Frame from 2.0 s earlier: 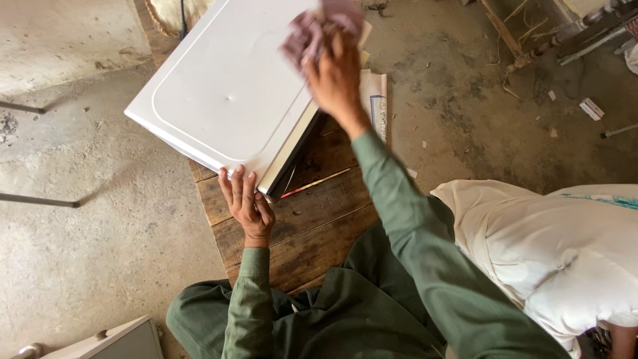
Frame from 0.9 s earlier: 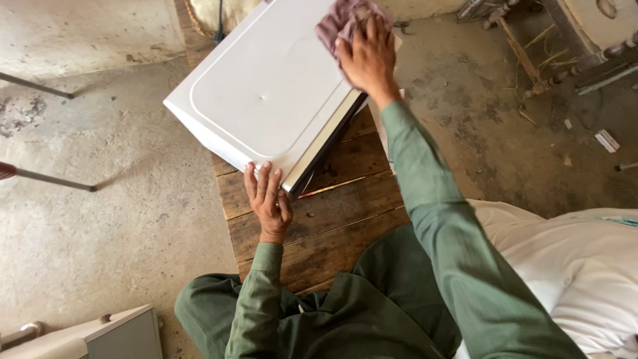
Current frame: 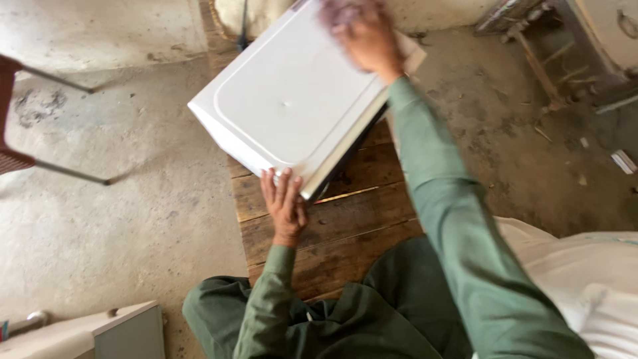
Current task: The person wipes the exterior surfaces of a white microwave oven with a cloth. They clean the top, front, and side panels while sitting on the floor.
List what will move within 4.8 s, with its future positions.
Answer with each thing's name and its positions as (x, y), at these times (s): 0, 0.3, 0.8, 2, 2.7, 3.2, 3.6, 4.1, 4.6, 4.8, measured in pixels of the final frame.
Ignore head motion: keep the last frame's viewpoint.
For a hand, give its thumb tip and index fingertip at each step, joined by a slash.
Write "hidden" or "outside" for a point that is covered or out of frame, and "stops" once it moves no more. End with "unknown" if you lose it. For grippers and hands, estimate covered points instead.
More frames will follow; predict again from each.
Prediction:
mauve cleaning cloth: (347, 18) (346, 13) (227, 87) (308, 240) (269, 177) (278, 178) (290, 196) (233, 145) (226, 145) (238, 158)
left hand: (298, 191)/(299, 173) (301, 187)/(306, 172) (306, 183)/(310, 167) (298, 231)/(295, 207) (268, 193)/(261, 182) (287, 185)/(273, 174) (291, 193)/(285, 190) (244, 142)/(229, 133) (227, 132)/(221, 130) (237, 145)/(232, 146)
right hand: (339, 30)/(348, 11) (336, 17)/outside (217, 96)/(221, 75) (311, 237)/(300, 232) (336, 224)/(335, 210) (336, 220)/(335, 217) (337, 219)/(338, 215) (340, 219)/(339, 216) (340, 220)/(339, 220) (340, 221)/(339, 221)

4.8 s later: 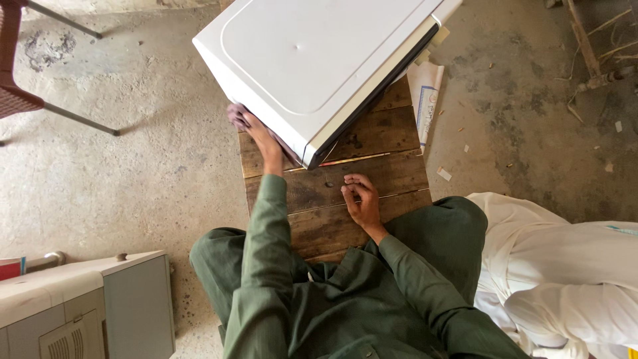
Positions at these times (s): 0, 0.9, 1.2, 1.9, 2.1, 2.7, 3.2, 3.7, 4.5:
white microwave oven: (319, 54) (319, 54) (319, 54) (313, 52) (316, 59) (335, 73) (340, 78) stops
mauve cleaning cloth: (243, 120) (340, 191) (353, 183) (355, 164) (370, 160) (419, 132) (409, 151) (292, 126) (330, 132)
left hand: (242, 105)/(238, 106) (340, 198)/(341, 193) (226, 134)/(249, 143) (203, 55)/(212, 68) (214, 84)/(223, 96) (275, 154)/(257, 143) (288, 182)/(273, 157) (300, 173)/(282, 153) (284, 184)/(263, 154)
right hand: (345, 190)/(344, 190) (344, 194)/(343, 175) (360, 171)/(356, 165) (370, 142)/(379, 107) (378, 131)/(382, 105) (422, 107)/(403, 112) (396, 159)/(400, 127) (263, 167)/(263, 152) (315, 170)/(305, 112)

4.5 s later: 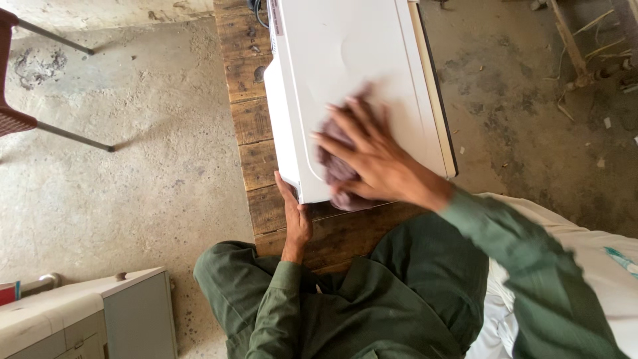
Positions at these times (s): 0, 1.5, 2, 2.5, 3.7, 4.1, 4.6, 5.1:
mauve cleaning cloth: (347, 155) (294, 47) (303, 184) (425, 179) (395, 191) (416, 197) (416, 240) (419, 247)
right hand: (332, 193)/(321, 135) (275, 51)/(273, 1) (291, 203)/(285, 176) (409, 173)/(424, 157) (403, 190)/(379, 191) (422, 208)/(411, 205) (417, 225)/(401, 233) (439, 237)/(418, 209)

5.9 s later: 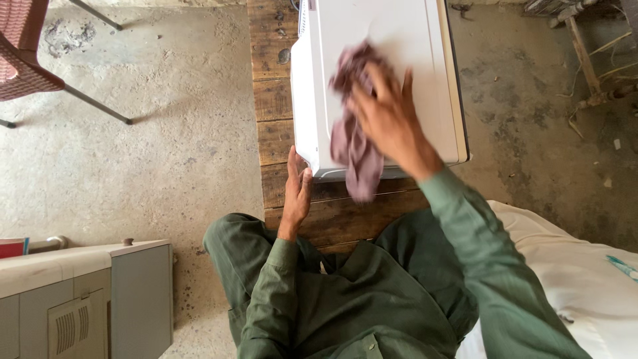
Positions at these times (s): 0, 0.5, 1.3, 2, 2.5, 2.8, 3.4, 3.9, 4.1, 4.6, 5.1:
mauve cleaning cloth: (357, 120) (351, 131) (319, 56) (309, 116) (305, 25) (302, 47) (302, 163) (318, 127) (318, 95) (328, 144) (314, 22)
left hand: (307, 170)/(292, 147) (308, 172)/(291, 148) (305, 169)/(281, 142) (312, 123)/(309, 100) (305, 20)/(305, 19) (304, 47)/(300, 43) (291, 150)/(305, 144) (321, 139)/(310, 111) (326, 99)/(308, 74) (334, 154)/(309, 119) (320, 28)/(301, 9)
right hand: (348, 110)/(353, 86) (321, 186)/(353, 114) (309, 65)/(317, 49) outside outside outside outside (326, 6)/outside (325, 7)/outside (330, 4)/outside outside

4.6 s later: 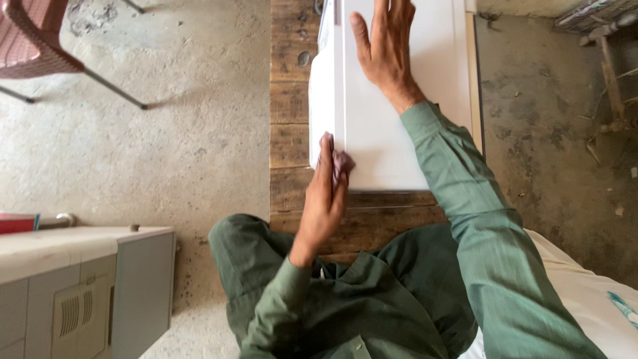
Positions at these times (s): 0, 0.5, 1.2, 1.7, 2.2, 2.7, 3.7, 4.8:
mauve cleaning cloth: (338, 162) (336, 30) (335, 86) (327, 10) (322, 67) (334, 172) (333, 86) (327, 39)
left hand: (344, 172)/(321, 135) (342, 37)/(325, 16) (336, 92)/(319, 70) outside/(341, 8) (338, 76)/(328, 64) (341, 178)/(323, 144) (335, 91)/(325, 74) (329, 48)/(312, 28)
right hand: (355, 18)/outside (378, 5)/outside (385, 3)/(383, 0) (374, 8)/(377, 1) (372, 9)/(376, 3) (376, 11)/(378, 8) (371, 10)/(377, 3) (372, 35)/(380, 32)

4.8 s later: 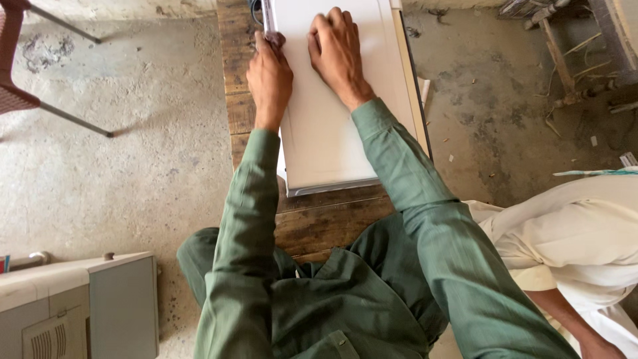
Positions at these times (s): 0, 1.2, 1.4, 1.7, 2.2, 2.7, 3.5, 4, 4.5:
mauve cleaning cloth: (273, 42) (277, 176) (277, 143) (271, 70) (267, 109) (285, 183) (300, 134) (290, 89) hidden
left hand: (276, 50)/(257, 33) (283, 185)/(273, 163) (281, 155)/(277, 130) (273, 74)/(266, 52) (259, 72)/(271, 62) (268, 156)/(282, 147) (301, 130)/(270, 102) (295, 88)/(266, 61) (291, 78)/(261, 53)

